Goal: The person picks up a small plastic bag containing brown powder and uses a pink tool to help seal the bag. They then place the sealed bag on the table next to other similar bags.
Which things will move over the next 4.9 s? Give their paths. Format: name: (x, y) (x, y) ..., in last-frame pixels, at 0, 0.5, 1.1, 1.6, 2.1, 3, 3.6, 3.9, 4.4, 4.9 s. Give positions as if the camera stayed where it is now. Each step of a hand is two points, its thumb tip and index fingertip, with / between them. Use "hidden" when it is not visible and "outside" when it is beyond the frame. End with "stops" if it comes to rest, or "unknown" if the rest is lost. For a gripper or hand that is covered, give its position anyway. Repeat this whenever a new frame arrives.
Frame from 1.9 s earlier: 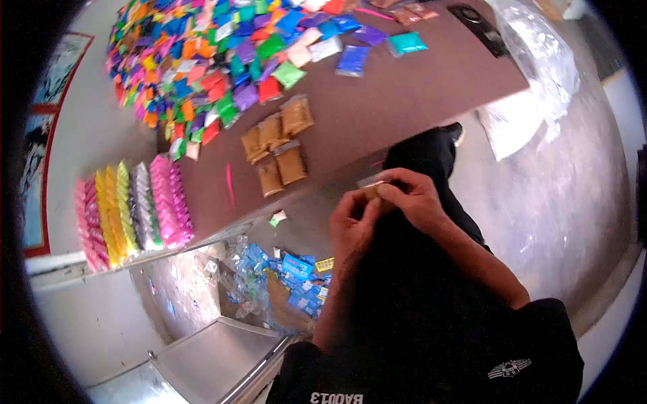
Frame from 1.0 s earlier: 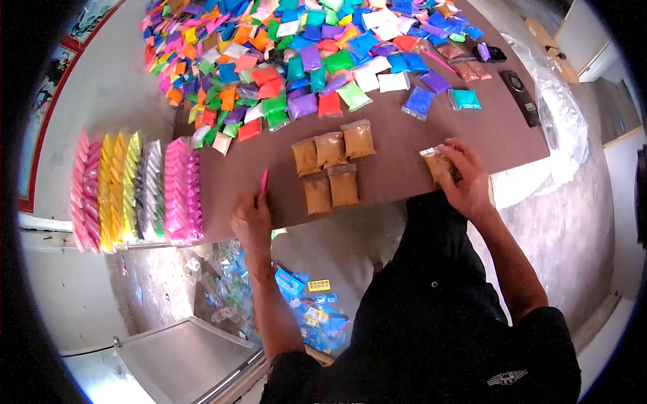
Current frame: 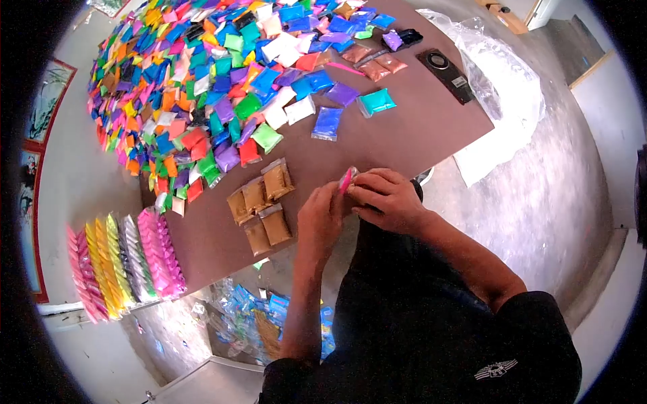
pink plastic tool: (344, 186) (337, 175) (330, 174) (323, 184) (348, 190) (344, 174) (340, 166) (353, 186) (348, 186) (347, 177)
left hand: (338, 193)/(335, 186) (332, 180)/(329, 179) (333, 185)/(330, 184) (325, 191)/(322, 188) (339, 195)/(338, 194) (340, 175)/(334, 177) (337, 169)/(331, 171) (349, 189)/(344, 193) (342, 190)/(340, 194) (344, 180)/(340, 184)
right hand: (360, 207)/(353, 189) (358, 204)/(353, 187) (381, 201)/(358, 181) unknown

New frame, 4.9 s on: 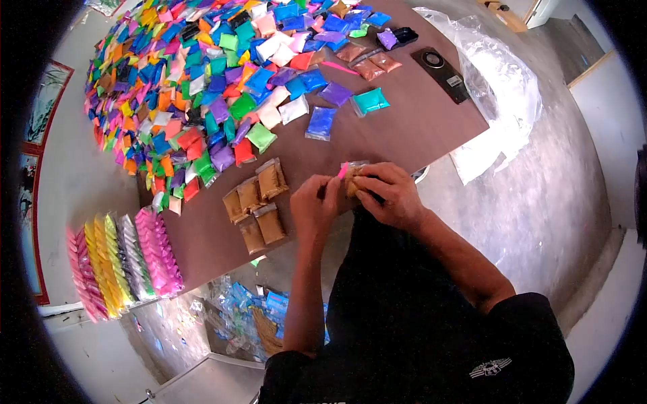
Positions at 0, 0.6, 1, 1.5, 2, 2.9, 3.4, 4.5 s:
pink plastic tool: (340, 177) (331, 174) (342, 186) (338, 192) (323, 179) (349, 185) (355, 172) (344, 183)
left hand: (337, 180)/(332, 184) (325, 179)/(322, 183) (340, 190)/(335, 193) (336, 196)/(332, 201) (320, 183)/(318, 188) (348, 189)/(344, 193) (351, 176)/(344, 182) (342, 186)/(338, 193)
right hand: (364, 194)/(361, 181) (365, 194)/(358, 182) (357, 187)/(354, 174) (355, 187)/(355, 174) (362, 183)/(351, 162) (364, 192)/(360, 178) stops

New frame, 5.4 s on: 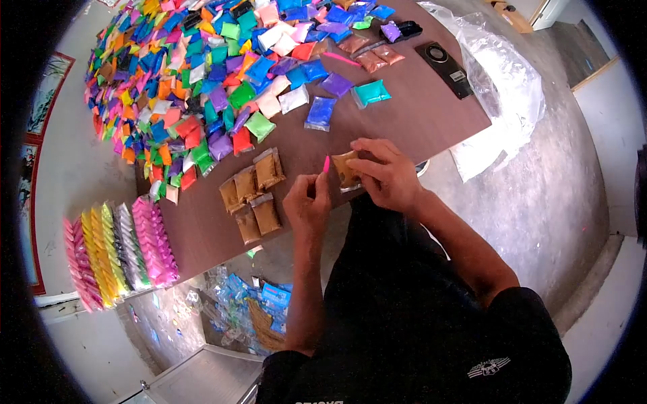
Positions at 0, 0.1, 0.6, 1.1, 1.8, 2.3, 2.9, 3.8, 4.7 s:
pink plastic tool: (326, 169) (324, 171) (342, 170) (340, 162) (337, 168) (345, 165) (347, 154) (341, 166) (332, 155)
left hand: (322, 175)/(319, 180) (321, 178)/(319, 184) (341, 174)/(336, 182) (335, 165)/(331, 172) (336, 171)/(330, 178) (342, 168)/(337, 174) (346, 155)/(334, 162) (333, 169)/(329, 176) (331, 155)/(323, 161)

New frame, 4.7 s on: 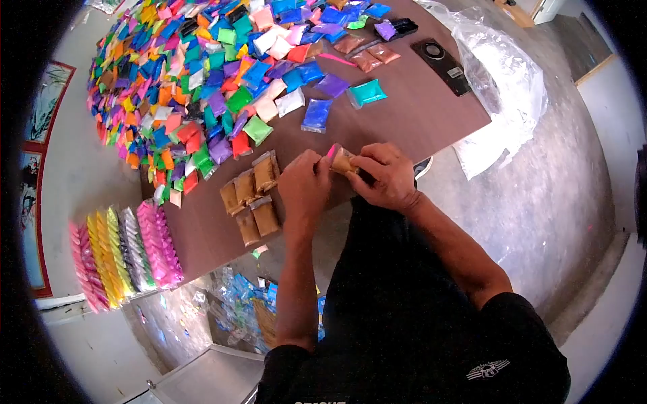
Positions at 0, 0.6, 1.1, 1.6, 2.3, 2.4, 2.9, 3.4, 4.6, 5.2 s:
small bag of brown powder: (344, 162) (341, 163) (330, 173) (306, 208) (241, 229) stops
pink plastic tool: (329, 157) (282, 160) (215, 238) stops
small bag of brown powder: (314, 49) (314, 49) (314, 49) (314, 49) (314, 49) (314, 49) (314, 49) (314, 49) (315, 47) (331, 93)
left hand: (327, 157)/(318, 164) (276, 165)/(276, 173) (211, 237)/(210, 239) (309, 228)/(300, 216) (236, 238)/(238, 235) (238, 236)/(240, 233) (238, 234)/(236, 225) (231, 237)/(232, 233) (317, 51)/(314, 47) (319, 90)/(325, 96)
right hand: (356, 172)/(356, 160) (353, 177)/(354, 160) (343, 178)/(344, 170) (325, 211)/(318, 212) (325, 220)/(322, 218) (330, 213)/(327, 211) (339, 200)/(337, 199) (356, 173)/(353, 167) (393, 115)/(394, 111) (394, 117)/(393, 113)

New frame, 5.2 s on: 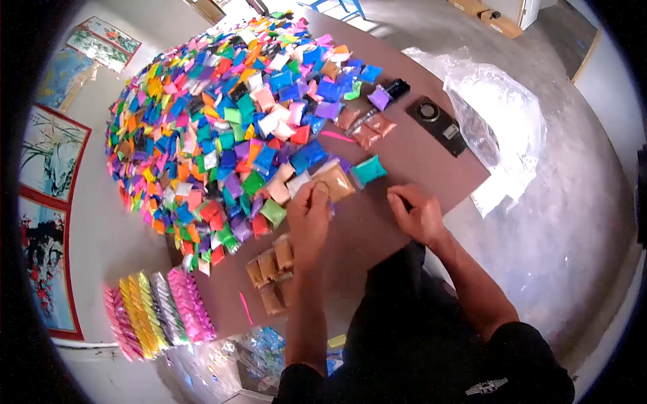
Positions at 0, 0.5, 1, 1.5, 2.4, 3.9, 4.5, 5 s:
small bag of brown powder: (334, 182) (362, 290) (359, 307) (351, 312) (355, 308) (363, 313) stops
left hand: (321, 185)/(328, 187) (355, 288)/(360, 284) (350, 308)/(353, 305) (345, 314)/(349, 315) (354, 315)/(355, 313) stops
right hand: (393, 197)/(393, 193) (368, 285)/(364, 281) (363, 314)/(361, 307) stops

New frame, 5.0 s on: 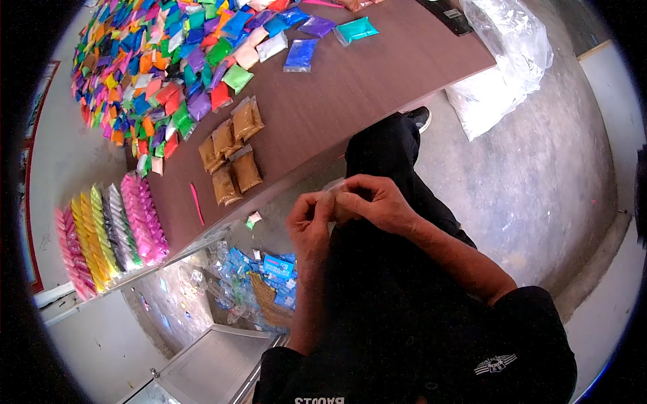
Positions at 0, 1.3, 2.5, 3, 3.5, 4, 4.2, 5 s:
small bag of brown powder: (338, 200) (335, 185) (350, 214) (344, 206) (347, 200) (347, 197) (345, 196) (347, 205)
left hand: (327, 196)/(330, 198) (342, 198)/(340, 194) (341, 219)/(338, 211) (341, 213)/(344, 207) (348, 212)/(350, 210) (350, 215)/(351, 214) (348, 213)/(350, 213) (341, 212)/(341, 209)
right hand: (343, 197)/(339, 195) (346, 191)/(343, 191) (364, 219)/(356, 209) (359, 214)/(353, 205) (360, 205)/(354, 198) (359, 204)/(355, 203) stops

